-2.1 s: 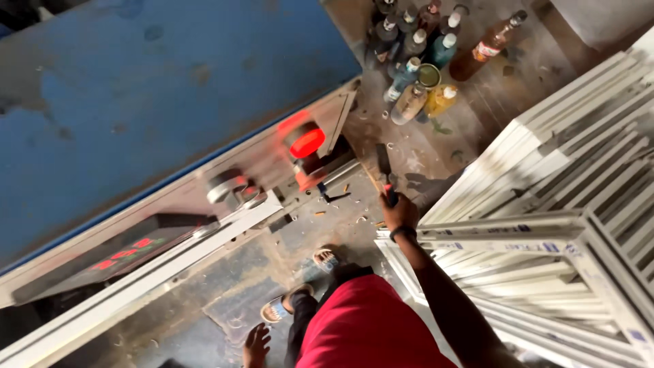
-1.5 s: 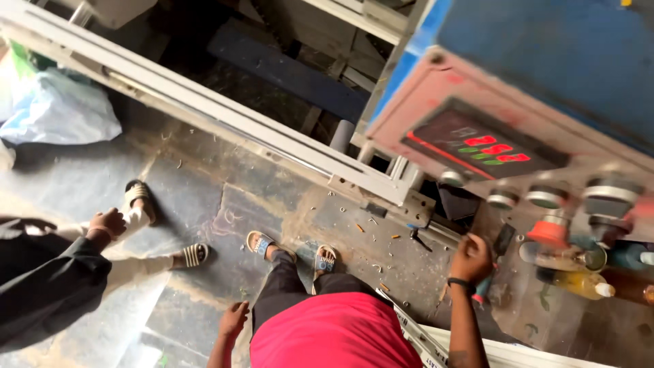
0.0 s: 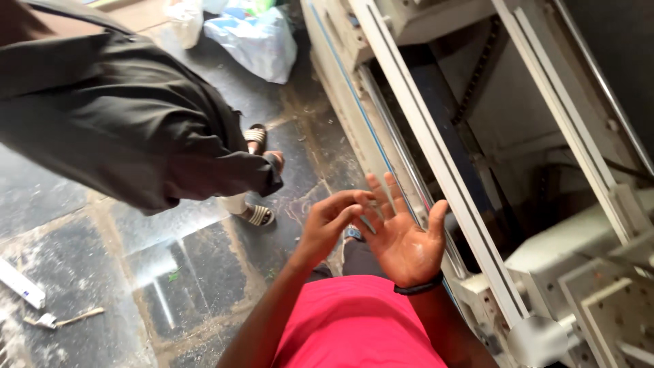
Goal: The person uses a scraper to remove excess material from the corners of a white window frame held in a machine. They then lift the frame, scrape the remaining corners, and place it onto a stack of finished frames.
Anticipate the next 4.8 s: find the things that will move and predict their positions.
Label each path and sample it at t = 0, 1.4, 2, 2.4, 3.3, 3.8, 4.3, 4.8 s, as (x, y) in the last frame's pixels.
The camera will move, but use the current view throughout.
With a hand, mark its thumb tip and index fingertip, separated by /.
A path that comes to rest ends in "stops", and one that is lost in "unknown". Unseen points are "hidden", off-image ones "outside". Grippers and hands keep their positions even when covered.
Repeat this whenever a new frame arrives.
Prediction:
left hand: (351, 207)/(358, 192) (349, 171)/(360, 162) (336, 164)/(349, 180) (347, 172)/(360, 177) (342, 163)/(359, 180) (364, 163)/(368, 155) (406, 186)/(416, 179) (385, 170)/(396, 170)
right hand: (448, 201)/(385, 175) (374, 227)/(348, 174) (360, 234)/(331, 204) (415, 191)/(383, 151) (434, 200)/(386, 157) (481, 174)/(420, 137) (474, 182)/(401, 169) (428, 196)/(396, 180)

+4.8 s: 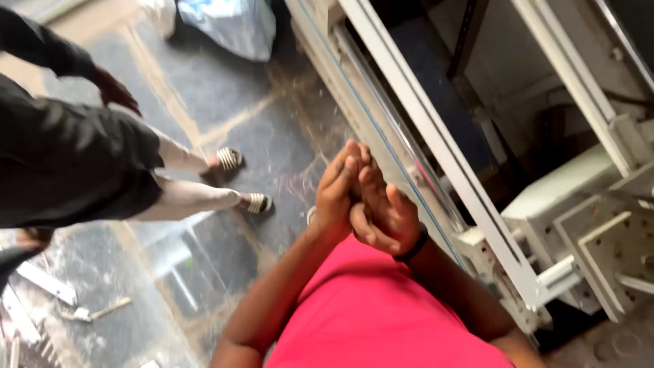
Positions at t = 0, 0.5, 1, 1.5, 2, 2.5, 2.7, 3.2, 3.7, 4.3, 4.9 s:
left hand: (350, 166)/(362, 165) (326, 186)/(339, 195) (316, 148)/(331, 161) (297, 66)/(325, 87) (352, 37)/(357, 32) outside/(348, 13) outside/(338, 12) outside outside/(336, 9) outside outside
right hand: (396, 189)/(361, 176) (364, 222)/(339, 207) (352, 197)/(330, 178) (350, 103)/(313, 96) (394, 63)/(347, 54) (344, 77)/(328, 66) (345, 62)/(326, 39) outside (368, 15)/(339, 8) (399, 2)/outside (400, 12)/(336, 8)

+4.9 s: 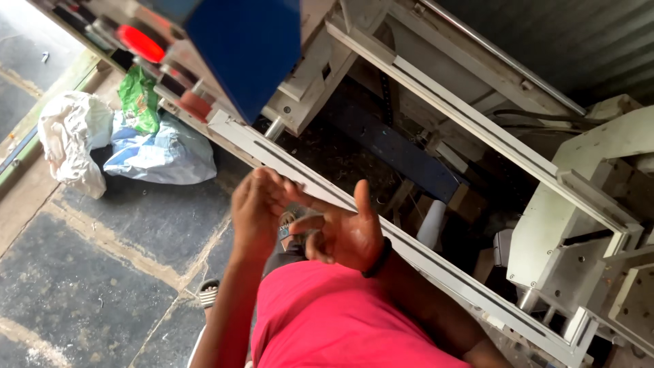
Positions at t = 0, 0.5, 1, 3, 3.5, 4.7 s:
flat grey metal plate: hidden hidden hidden (143, 209) outside hidden
flat grey metal plate: hidden hidden hidden (486, 108) outside (436, 238)
left hand: (253, 170)/(272, 184) (396, 234)/(397, 197) (428, 229)/(441, 213) (85, 239)/(73, 222) outside unknown
right hand: (362, 180)/(290, 198) (425, 173)/(370, 143) (497, 192)/(460, 150) (461, 162)/(470, 147) outside (467, 257)/(452, 267)

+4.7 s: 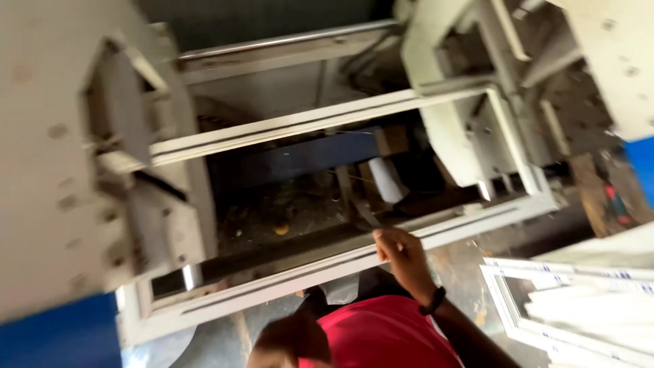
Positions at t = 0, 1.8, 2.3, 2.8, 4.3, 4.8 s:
scraper with red and blue handle: (615, 199) (615, 199) (615, 199) (615, 199) (559, 302) outside
white window frame: (337, 199) (337, 199) (337, 199) (337, 199) (311, 271) (335, 343)
flat grey metal plate: hidden outside outside (515, 70) hidden hidden
flat grey metal plate: (370, 218) outside outside (516, 125) hidden hidden
right hand: (377, 234)/(378, 249) outside outside outside (534, 289)/(531, 278) outside/(485, 358)

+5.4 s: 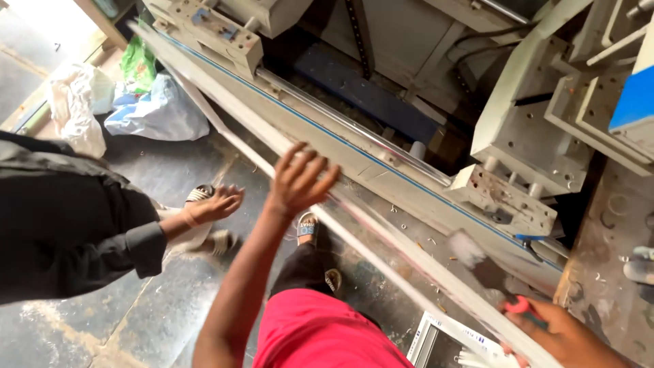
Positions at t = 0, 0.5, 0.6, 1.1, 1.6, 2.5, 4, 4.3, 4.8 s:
scraper with red and blue handle: (498, 286) (539, 231) (496, 191) (479, 118) (487, 123) (250, 40) (218, 21) outside (336, 85)
white window frame: (342, 225) (351, 181) (345, 173) (337, 134) (336, 123) (307, 114) (271, 85) (278, 96) (333, 136)
left hand: (341, 169)/(339, 165) (367, 118)/(378, 101) (360, 117)/(372, 100) (358, 97)/(367, 79) (360, 88)/(370, 67) (210, 32)/(204, 18) (226, 36)/(202, 13) (212, 20)/(204, 24) (218, 20)/(212, 16)
right hand: (511, 319)/(508, 315) (534, 250)/(546, 241) (508, 224)/(521, 209) (472, 148)/(484, 134) (471, 143)/(485, 135) (265, 70)/(268, 50) (225, 48)/(231, 39) (219, 24)/(224, 16) (338, 125)/(347, 114)

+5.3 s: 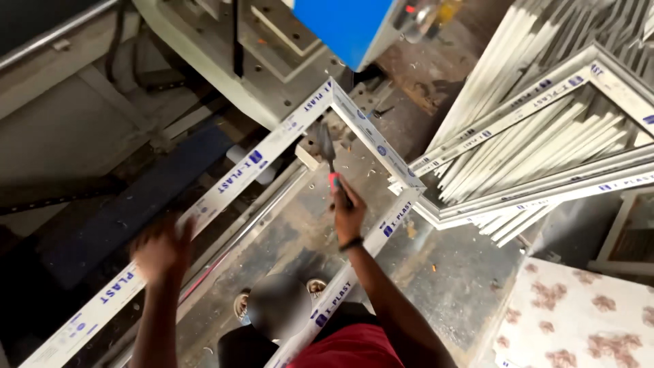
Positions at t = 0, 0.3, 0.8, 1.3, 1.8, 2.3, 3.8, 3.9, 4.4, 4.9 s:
scraper with red and blue handle: (331, 167) (346, 144) (343, 148) (334, 122) (389, 217) (397, 236) (414, 251) (394, 255) (176, 300) (162, 250)
white window frame: (240, 276) (263, 267) (256, 272) (265, 268) (245, 277) (248, 267) outside outside outside (215, 358)
left hand: (185, 219)/(171, 214) (266, 178)/(238, 171) (267, 172)/(246, 165) (270, 177)/(244, 167) (271, 171)/(252, 157) (247, 204)/(218, 196) outside outside outside outside
right hand: (337, 188)/(340, 176) (353, 161)/(353, 150) (347, 166)/(349, 154) (341, 129)/(343, 131) (380, 242)/(383, 238) (389, 249)/(387, 244) (391, 265)/(403, 236) (373, 275)/(385, 245) (204, 313)/(201, 295) (184, 264)/(188, 245)

